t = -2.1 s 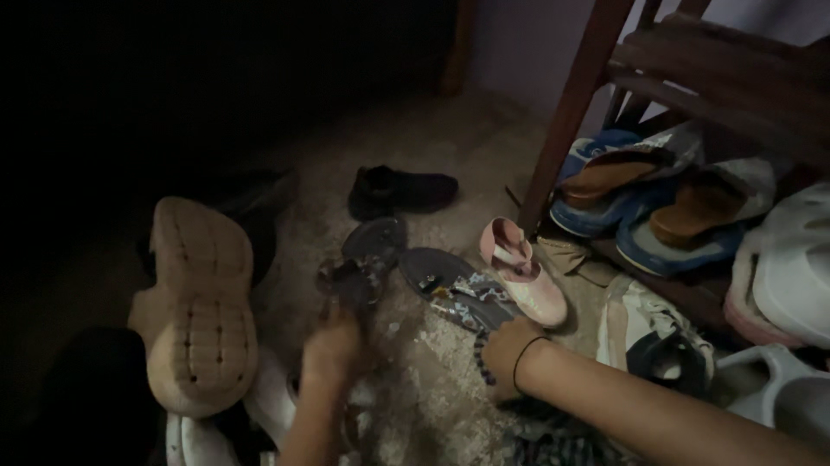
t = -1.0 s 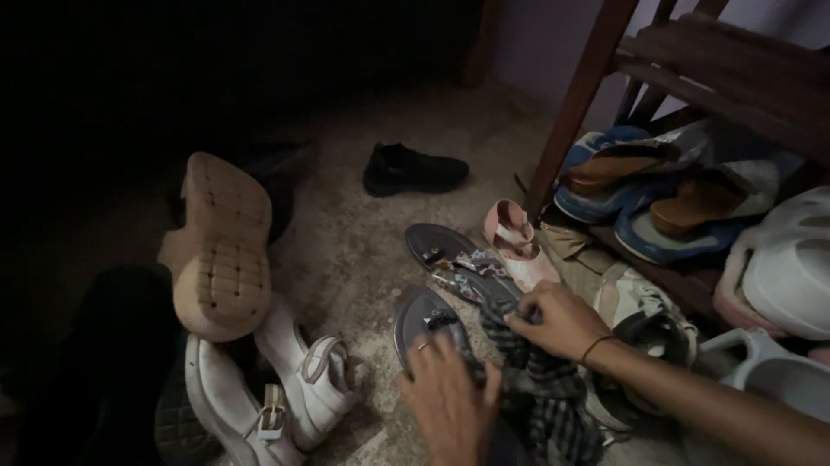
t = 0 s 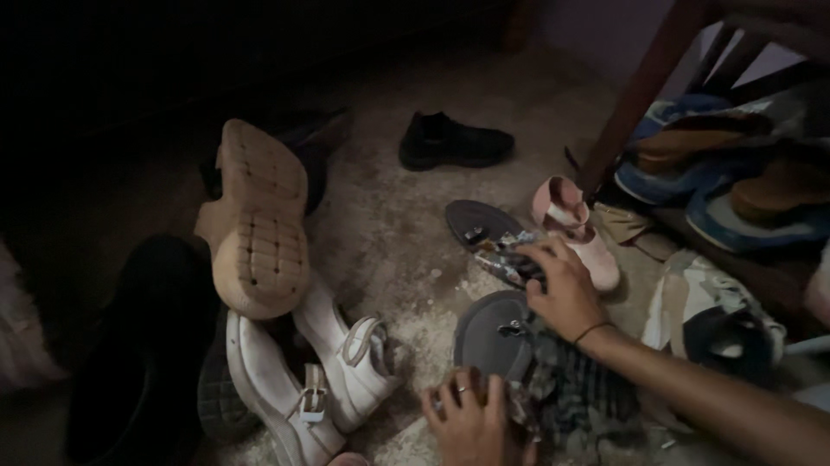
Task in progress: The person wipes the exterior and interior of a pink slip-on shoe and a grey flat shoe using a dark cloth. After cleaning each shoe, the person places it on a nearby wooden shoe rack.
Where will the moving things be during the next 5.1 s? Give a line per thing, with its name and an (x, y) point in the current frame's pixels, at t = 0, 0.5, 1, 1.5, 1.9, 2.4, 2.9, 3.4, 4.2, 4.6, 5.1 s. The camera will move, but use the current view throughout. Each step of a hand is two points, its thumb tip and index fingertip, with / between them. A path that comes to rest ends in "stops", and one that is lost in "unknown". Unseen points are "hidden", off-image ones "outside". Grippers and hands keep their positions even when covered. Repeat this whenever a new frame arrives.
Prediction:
dark checked cloth: (577, 369) (567, 389) (564, 388) (577, 391) (572, 378) (569, 379) (572, 387) (586, 394) (603, 392) (571, 398) (601, 384)
left hand: (519, 408)/(488, 376) (531, 427)/(484, 382) (529, 422)/(482, 375) (531, 423)/(483, 373) (530, 423)/(481, 372) (527, 418)/(480, 374) (526, 414)/(480, 374) (533, 412)/(489, 372) (529, 409)/(487, 376) (530, 413)/(487, 372) (527, 417)/(484, 374)
right hand: (532, 281)/(523, 253) (483, 299)/(498, 282) (484, 296)/(480, 287) (504, 311)/(500, 300) (509, 293)/(504, 284) (516, 299)/(513, 289) (518, 305)/(516, 295) (551, 318)/(551, 305) (539, 349)/(530, 337) (508, 325)/(509, 304) (495, 339)/(489, 326)

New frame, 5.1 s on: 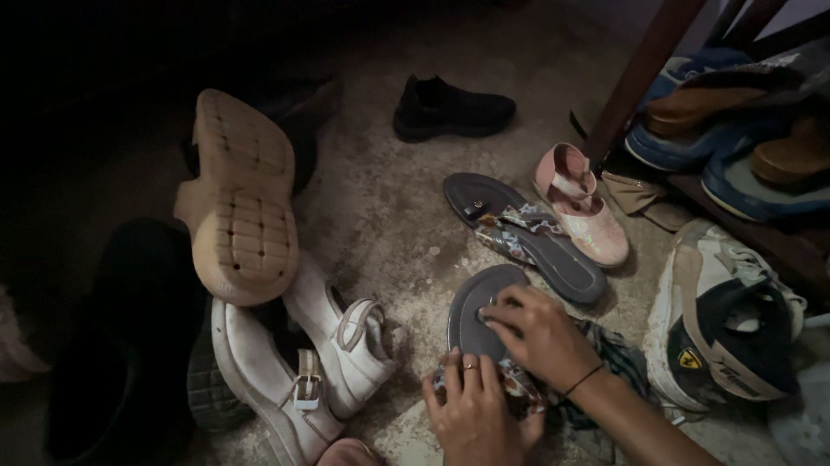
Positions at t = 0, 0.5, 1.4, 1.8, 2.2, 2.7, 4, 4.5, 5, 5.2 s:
dark checked cloth: (606, 369) (595, 362) (591, 361) (593, 361) (591, 360) (598, 361) (571, 387) (577, 394) (585, 402) (581, 399)
left hand: (528, 404)/(483, 361) (529, 401)/(481, 359) (526, 409)/(481, 368) (525, 405)/(478, 363) (527, 392)/(478, 354) (533, 400)/(481, 358) (530, 401)/(480, 366) (529, 395)/(479, 358) (543, 398)/(486, 366) (535, 396)/(490, 365)
right hand: (494, 325)/(487, 310) (475, 315)/(475, 301) (463, 305)/(465, 290) (456, 312)/(458, 298) (453, 331)/(455, 317) (459, 334)/(459, 321) (498, 329)/(496, 313) (515, 333)/(514, 314) (514, 360)/(504, 343) (503, 370)/(490, 356)

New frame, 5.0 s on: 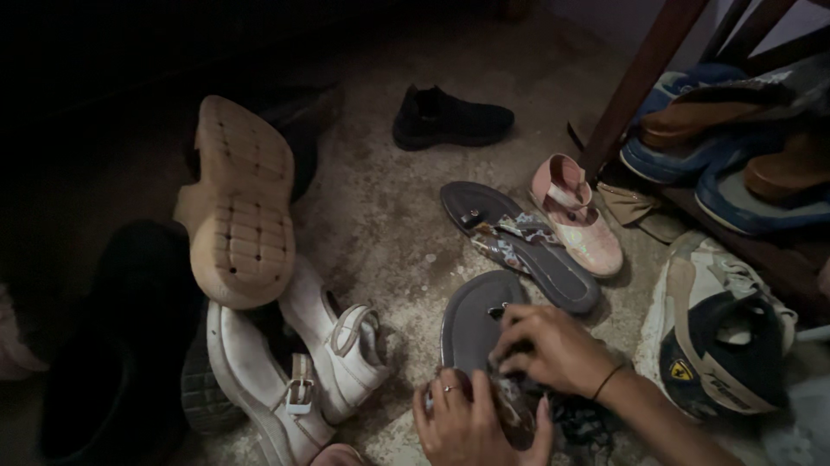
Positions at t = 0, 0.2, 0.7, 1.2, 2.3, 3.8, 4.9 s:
dark checked cloth: (575, 412) (571, 409) (575, 369) (568, 405) (582, 378) (615, 376) (618, 370)
left hand: (534, 406)/(478, 374) (525, 405)/(481, 372) (511, 409)/(476, 387) (502, 418)/(467, 384) (483, 387)/(464, 360) (477, 386)/(457, 324) (478, 377)/(460, 327)
right hand: (506, 368)/(497, 351) (495, 378)/(482, 363) (438, 359)/(435, 349) (526, 355)/(507, 348) (549, 343)/(543, 334) (543, 446)/(504, 397) (557, 423)/(519, 357)

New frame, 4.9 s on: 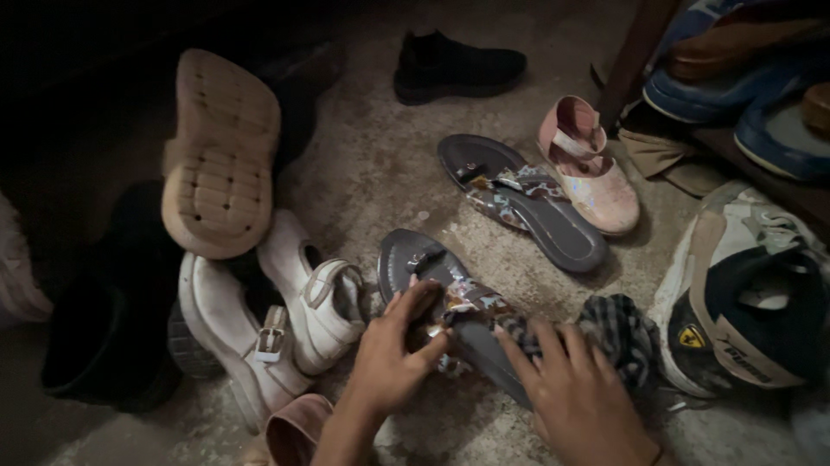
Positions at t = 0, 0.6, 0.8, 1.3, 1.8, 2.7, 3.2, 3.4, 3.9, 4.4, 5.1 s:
grey flat sandal with floral strap: (467, 311) (473, 319) (469, 314) (461, 287) (465, 276) (465, 277) (470, 297) (478, 325) stops
dark checked cloth: (610, 339) (609, 334) (609, 330) (605, 319) (607, 319) (597, 310) (571, 315) (558, 321) (581, 340) (588, 321) (571, 339)
left hand: (445, 338)/(434, 287) (448, 334)/(434, 288) (453, 333)/(432, 283) (451, 297)/(430, 245) (449, 280)/(433, 232) (451, 281)/(434, 231) (449, 291)/(431, 245) (462, 317)/(445, 271) (446, 326)/(442, 283) (444, 320)/(441, 314) (445, 326)/(443, 281)
right hand: (538, 393)/(499, 321) (562, 400)/(499, 343) (549, 397)/(483, 339) (513, 358)/(459, 325) (524, 362)/(471, 344) (556, 340)/(523, 337) (550, 303)/(539, 285) (527, 291)/(527, 250) (504, 313)/(489, 281) (510, 318)/(462, 299) (493, 313)/(471, 298)

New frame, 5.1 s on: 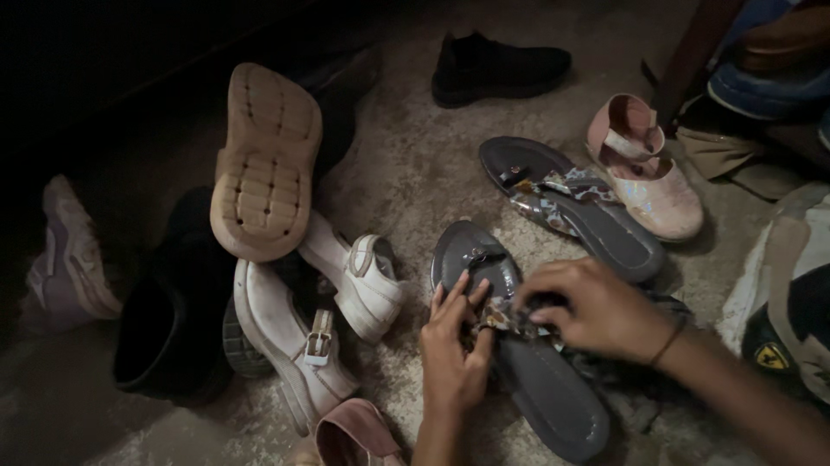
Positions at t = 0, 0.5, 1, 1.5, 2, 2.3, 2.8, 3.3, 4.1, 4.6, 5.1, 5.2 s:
grey flat sandal with floral strap: (516, 337) (514, 337) (514, 336) (516, 340) (517, 339) (515, 340) (519, 339) (523, 281) (478, 325) stops
dark checked cloth: (625, 349) (614, 354) (618, 353) (644, 336) (626, 336) (622, 350) (703, 447) (755, 434) (677, 364) stops
left hand: (485, 332)/(483, 284) (479, 338)/(479, 286) (479, 334)/(472, 323) (484, 327)/(476, 311) (483, 333)/(476, 328) (485, 325)/(476, 321) (504, 315)/(475, 318) (473, 282)/(489, 283) (470, 321)/(499, 298) (466, 320)/(506, 297) stops
right hand: (536, 319)/(513, 303) (560, 336)/(544, 311) (550, 335)/(540, 309) (497, 311)/(479, 291) (512, 311)/(506, 290) (541, 311)/(537, 292) (642, 426)/(643, 413) (651, 372)/(648, 356) (520, 312)/(516, 293) (523, 310)/(517, 293) (520, 339)/(513, 319) (522, 351)/(517, 333)

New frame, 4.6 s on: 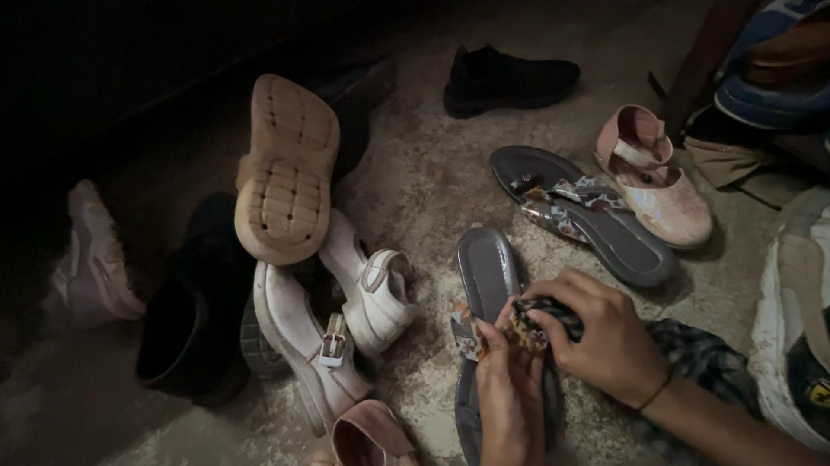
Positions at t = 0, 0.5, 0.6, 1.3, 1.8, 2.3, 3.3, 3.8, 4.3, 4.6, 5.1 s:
grey flat sandal with floral strap: (495, 330) (492, 332) (491, 330) (493, 330) (507, 331) (592, 207) outside outside outside stops
grey flat sandal with floral strap: (582, 214) (582, 214) (582, 214) (582, 214) (582, 214) (582, 214) (582, 214) (582, 214) (582, 214) (575, 212) (556, 231)
dark checked cloth: (681, 366) (681, 361) (685, 365) (679, 365) (656, 392) stops
left hand: (478, 323)/(517, 301) (474, 326)/(520, 304) (473, 325)/(518, 306) (469, 322)/(506, 301) (482, 305)/(533, 309) (633, 63)/(658, 156) outside/(692, 24) (555, 146)/(531, 146) (512, 252)/(516, 229) (560, 224)/(510, 208) (543, 249)/(504, 237)
right hand: (535, 314)/(529, 297) (532, 343)/(524, 322) (534, 354)/(528, 337) (547, 299)/(548, 287) (575, 322)/(572, 225) (784, 307)/(727, 103) outside outside (708, 191)/(698, 158) (688, 302)/(707, 285) (612, 327)/(637, 303)

